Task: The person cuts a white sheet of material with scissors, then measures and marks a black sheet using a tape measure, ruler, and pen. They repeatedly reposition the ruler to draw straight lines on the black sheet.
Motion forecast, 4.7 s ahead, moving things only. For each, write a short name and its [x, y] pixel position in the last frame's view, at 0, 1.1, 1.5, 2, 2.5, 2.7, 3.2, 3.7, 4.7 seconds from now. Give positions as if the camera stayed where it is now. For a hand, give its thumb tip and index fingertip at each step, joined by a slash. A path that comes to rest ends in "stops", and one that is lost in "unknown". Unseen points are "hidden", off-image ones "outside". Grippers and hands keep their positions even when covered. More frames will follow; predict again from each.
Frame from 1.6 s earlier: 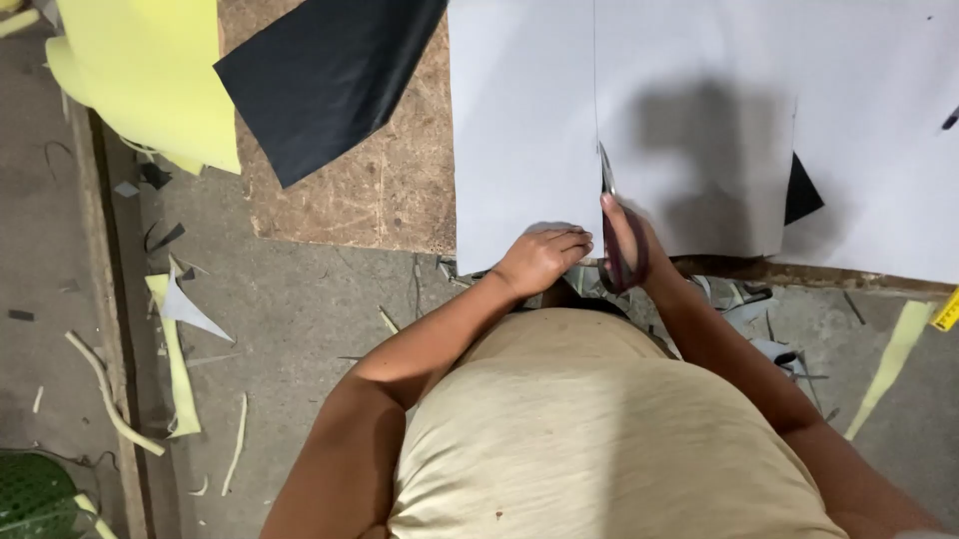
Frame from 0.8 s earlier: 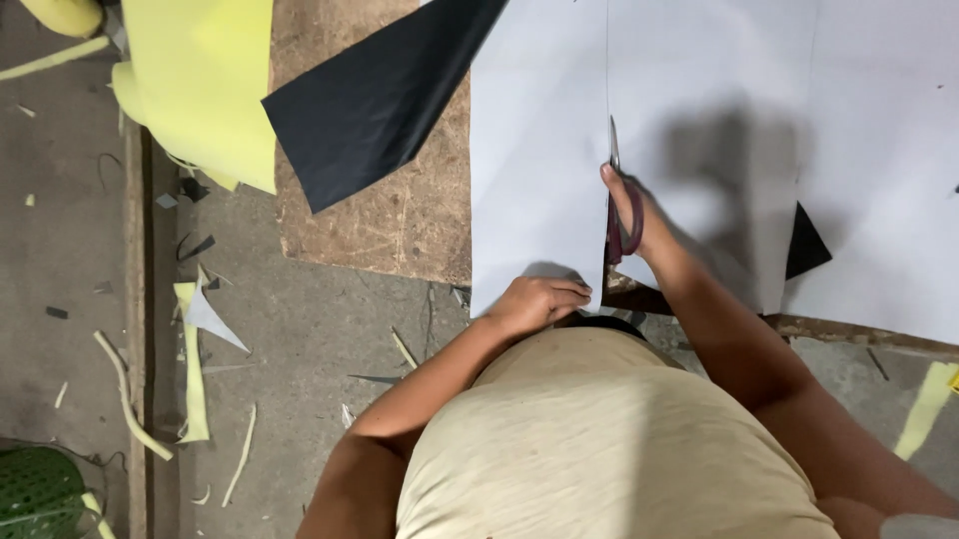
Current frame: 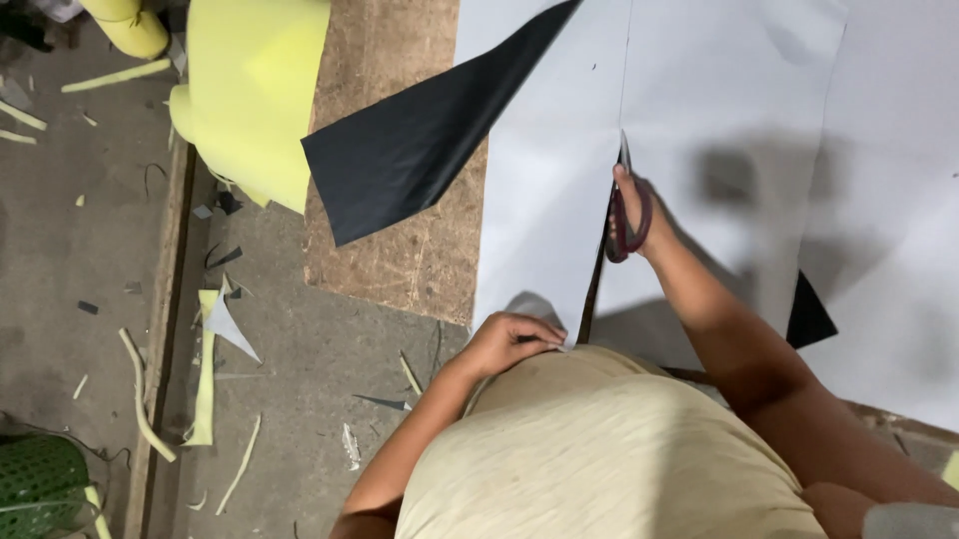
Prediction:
large scissors with maroon handles: [626, 202] [635, 90] [631, 55] [635, 18] outside outside [852, 25] [846, 82] [846, 82]
black sheet strip with white backing: [547, 180] [548, 164] [549, 159] [552, 162] [554, 167] [561, 166] [395, 124] [440, 109] [419, 66]
rectangular black sheet with white backing: [719, 172] [719, 172] [719, 172] [719, 172] [719, 172] [719, 172] [719, 172] [684, 176] [503, 405]
left hand: [555, 347]/[564, 342] [533, 326]/[539, 316] [532, 321]/[535, 313] [532, 318]/[535, 310] [525, 321]/[528, 312] [513, 320]/[517, 311] [193, 124]/[210, 147] [437, 147]/[426, 129] [364, 406]/[444, 361]
right hand: [615, 165]/[611, 195] [621, 42]/[619, 98] [621, 11]/[614, 52] outside/[614, 33] outside outside [837, 25]/[849, 38] outside/[806, 7] outside

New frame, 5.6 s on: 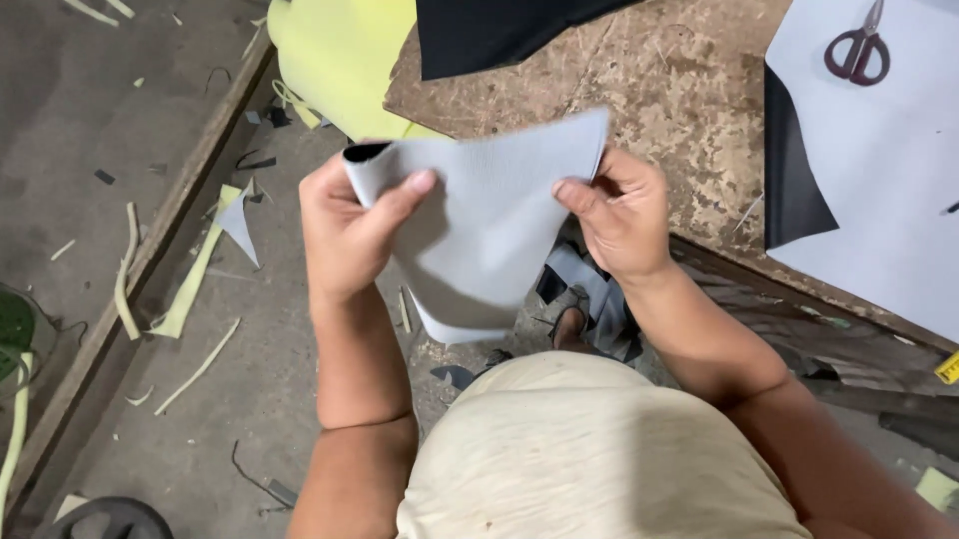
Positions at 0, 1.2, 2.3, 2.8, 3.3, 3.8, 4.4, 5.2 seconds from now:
large scissors with maroon handles: [862, 45] [862, 45] [862, 45] [850, 54] [809, 78] [720, 76] [583, 37] [809, 46]
rectangular black sheet with white backing: [479, 217] [529, 213] [714, 117] [770, 76] [788, 87] [693, 96] [557, 81] [457, 76]
left hand: [422, 184]/[403, 172] [441, 163]/[430, 139] [703, 37]/[694, 32] [725, 20]/[715, 24] [746, 31]/[743, 27] [679, 47]/[678, 45] [535, 158]/[534, 128] outside
right hand: [554, 187]/[568, 180] [632, 171]/[650, 156] [780, 133]/[772, 124] [829, 69]/[842, 70] [776, 105]/[777, 39] [705, 121]/[712, 61] [574, 89]/[567, 45] [792, 96]/[778, 65]

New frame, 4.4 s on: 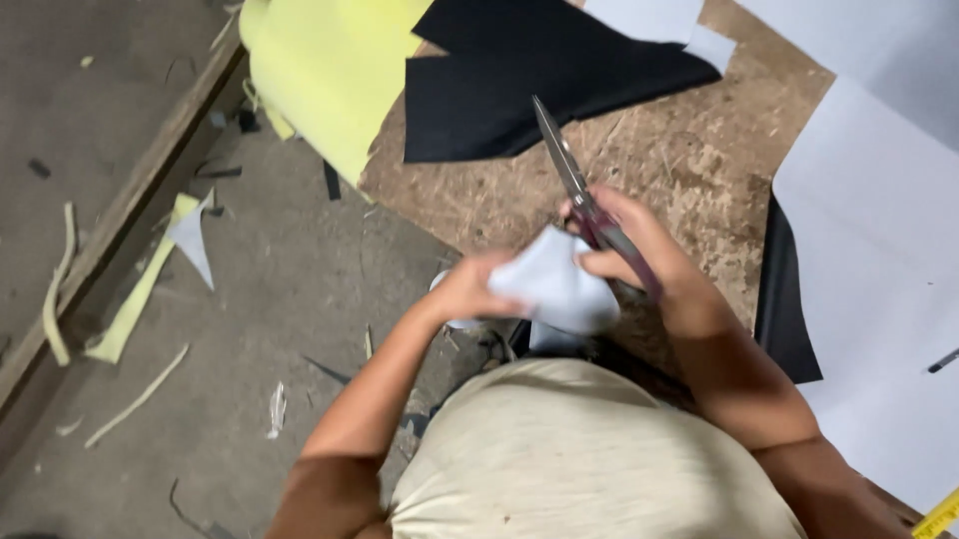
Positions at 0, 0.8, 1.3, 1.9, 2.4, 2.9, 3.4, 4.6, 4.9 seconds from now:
large scissors with maroon handles: [589, 210] [833, 273] [937, 245] [899, 245] [831, 220] [824, 269] [763, 333] outside outside
rectangular black sheet with white backing: [554, 284] [470, 203] [762, 271] [673, 313] [618, 276] [611, 286] [671, 304] [945, 314] outside
left hand: [521, 309]/[523, 266] [340, 120]/[291, 57] [654, 292]/[673, 222] [597, 279]/[568, 260] [554, 242]/[522, 222] [514, 207]/[520, 195] [669, 262]/[670, 252] [921, 203]/[913, 218] outside
right hand: [573, 263]/[570, 207] [809, 320]/[798, 280] [803, 223]/[838, 194] [755, 258]/[843, 221] [714, 219]/[793, 196] [722, 272]/[798, 253] [738, 342]/[756, 301] outside outside

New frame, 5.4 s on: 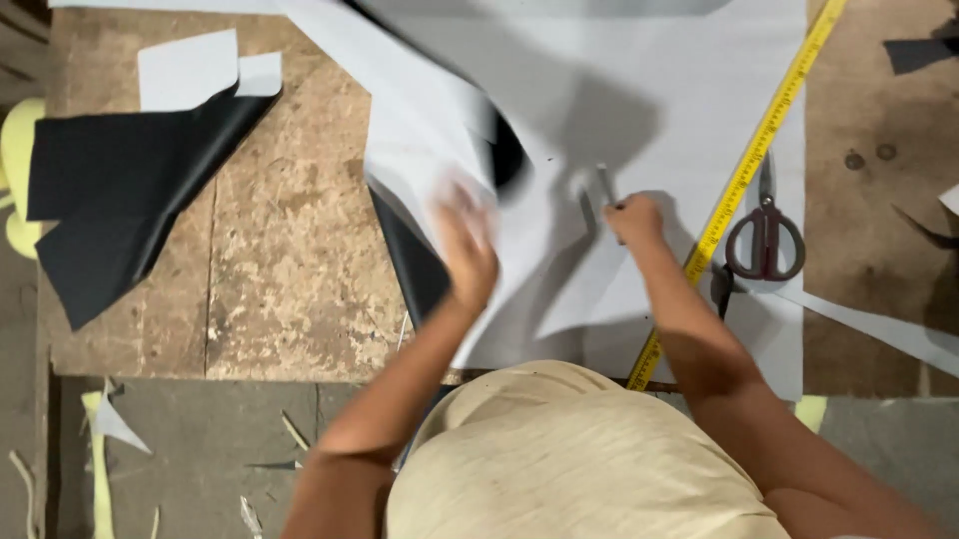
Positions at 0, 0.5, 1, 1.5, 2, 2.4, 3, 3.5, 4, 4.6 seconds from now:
rectangular black sheet with white backing: [420, 82] [426, 139] [426, 139] [408, 71] [429, 128] [441, 198] [461, 219] stops
black pen: [608, 192] [714, 226] [747, 256] [693, 378] [657, 362] [582, 310] [583, 343] [594, 333] [606, 342] [605, 337]
long yellow ruler: [742, 177] [727, 195] [735, 261] [716, 180] [645, 154] [497, 208] [504, 258] [519, 269] [519, 268] [511, 265]
left hand: [479, 217]/[443, 195] [434, 278]/[417, 267] [338, 278]/[327, 269] [482, 171]/[504, 102] [463, 179]/[469, 159] [462, 308]/[462, 301] [427, 228]/[383, 199] [410, 202]/[370, 175] [417, 203]/[375, 175] [418, 192]/[377, 168]
right hand: [605, 208]/[618, 209] [685, 248]/[728, 237] [727, 253]/[753, 255] [668, 373]/[686, 376] [630, 357]/[650, 352] [567, 322]/[583, 312] [578, 352]/[583, 331] [597, 348]/[600, 326] [610, 348]/[612, 335] [608, 344]/[615, 331]

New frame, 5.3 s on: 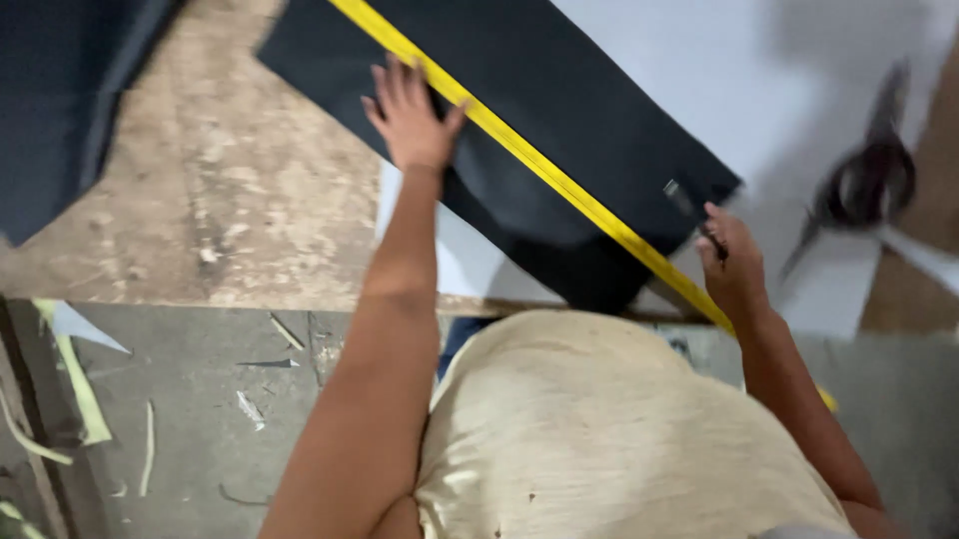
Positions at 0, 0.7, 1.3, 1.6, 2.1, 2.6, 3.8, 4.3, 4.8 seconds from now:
rectangular black sheet with white backing: [509, 127] [509, 127] [509, 127] [509, 127] [510, 127] [504, 115] [561, 112] [550, 161] [536, 212]
black pen: [695, 219] outside [535, 155] [667, 232] [836, 202] outside hidden hidden [845, 84]
long yellow ruler: [554, 177] [554, 177] [554, 177] [581, 184] [751, 86] [906, 171] [919, 227] stops
left hand: [469, 100]/[414, 59] [453, 100]/[398, 61] [467, 100]/[410, 58] [466, 96]/[413, 57] [639, 275]/[652, 237] [659, 227]/[672, 188] [677, 229]/[673, 199] [678, 302]/[673, 272] [638, 370]/[652, 342]
right hand: [704, 240]/[709, 205] outside [518, 150]/[504, 139] [643, 271]/[648, 262] [812, 197]/[827, 203] outside unknown

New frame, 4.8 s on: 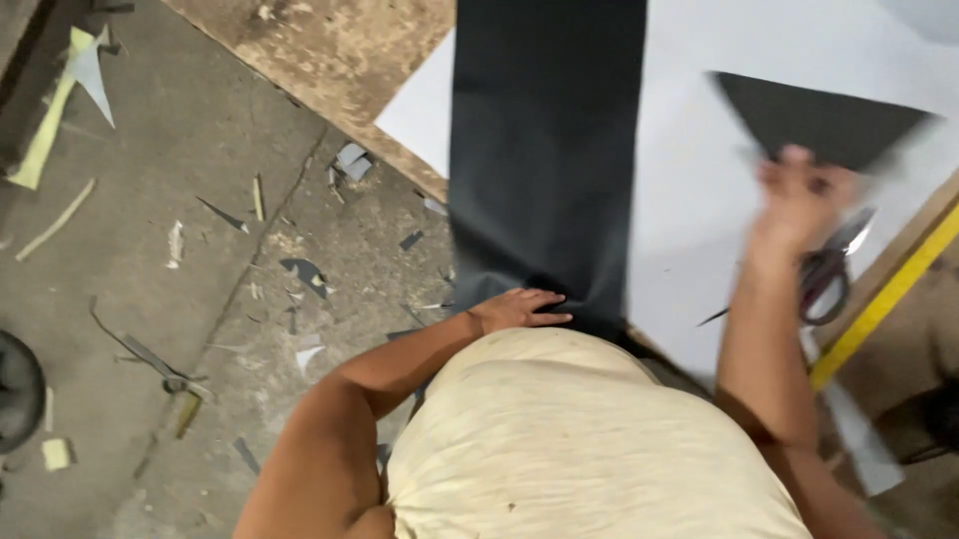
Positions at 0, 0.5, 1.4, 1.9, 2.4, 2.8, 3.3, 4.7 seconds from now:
rectangular black sheet with white backing: [542, 150] [517, 163] [534, 105] [528, 70] stops
black pen: [817, 186] [606, 145] outside outside stops
dark gray trapezoid template: [824, 123] [537, 74] outside outside outside outside stops
left hand: [545, 335]/[569, 318] [416, 283]/[427, 277] outside outside outside outside outside outside
right hand: [806, 151]/[826, 171] [558, 150]/[575, 151] [567, 12]/outside outside stops

